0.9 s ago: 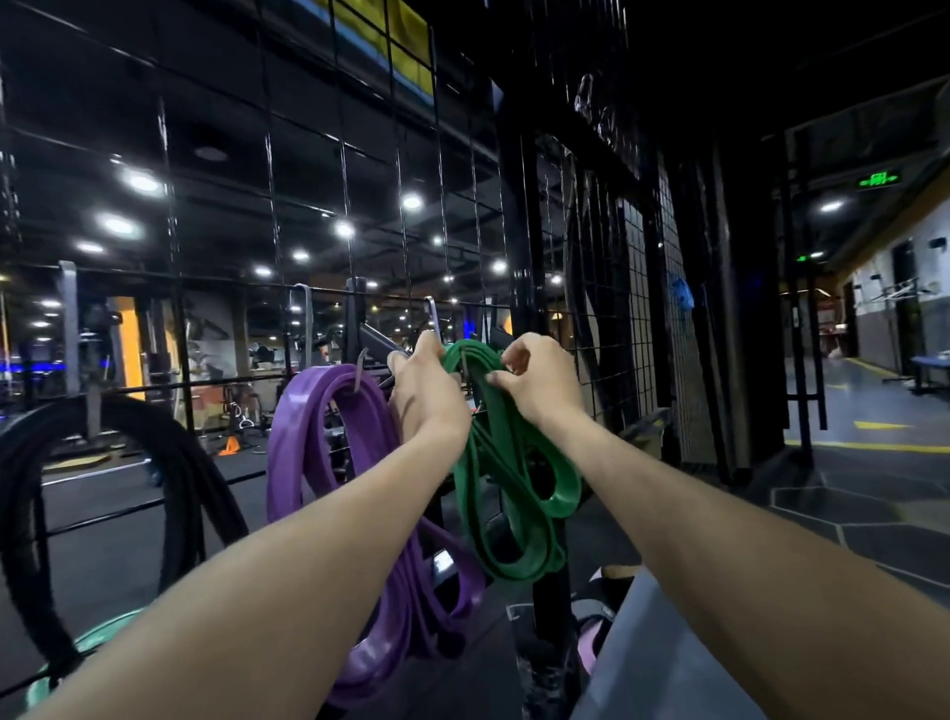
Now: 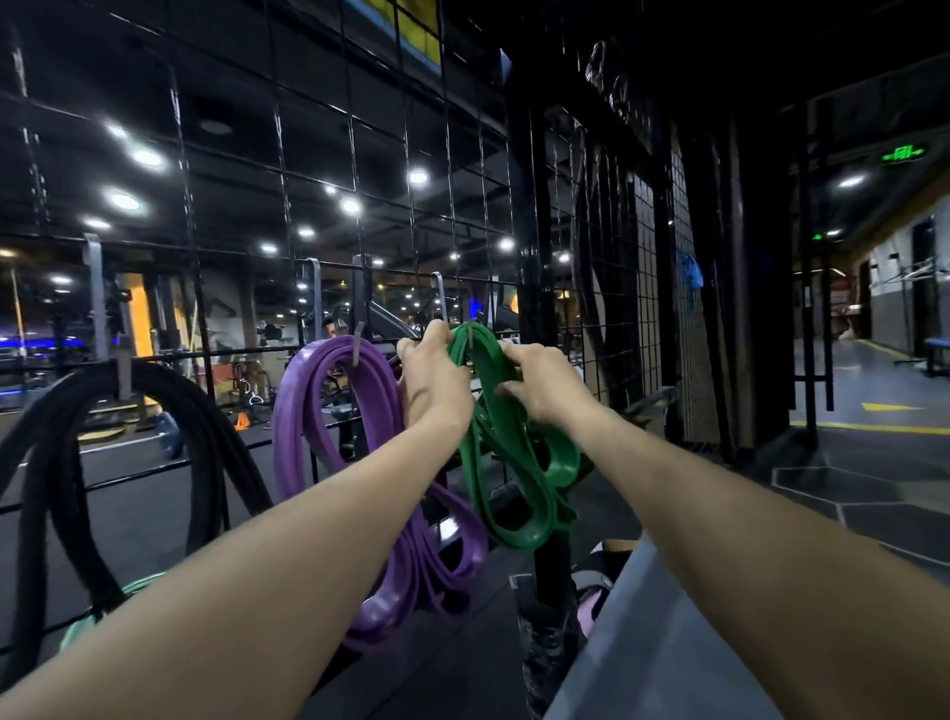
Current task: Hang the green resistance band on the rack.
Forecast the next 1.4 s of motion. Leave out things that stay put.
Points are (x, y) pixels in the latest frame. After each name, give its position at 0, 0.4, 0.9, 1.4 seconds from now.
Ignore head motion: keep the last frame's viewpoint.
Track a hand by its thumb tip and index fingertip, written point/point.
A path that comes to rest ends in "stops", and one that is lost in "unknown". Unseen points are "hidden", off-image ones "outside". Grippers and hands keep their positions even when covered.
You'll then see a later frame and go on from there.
green resistance band: (508, 438) (509, 427) (490, 428) (494, 427)
left hand: (449, 366)/(454, 336) (454, 365)/(450, 329) (452, 408)/(483, 366) (450, 469)/(480, 429)
right hand: (501, 385)/(493, 354) (468, 437)/(493, 423) (496, 433)/(486, 419) (525, 484)/(515, 465)

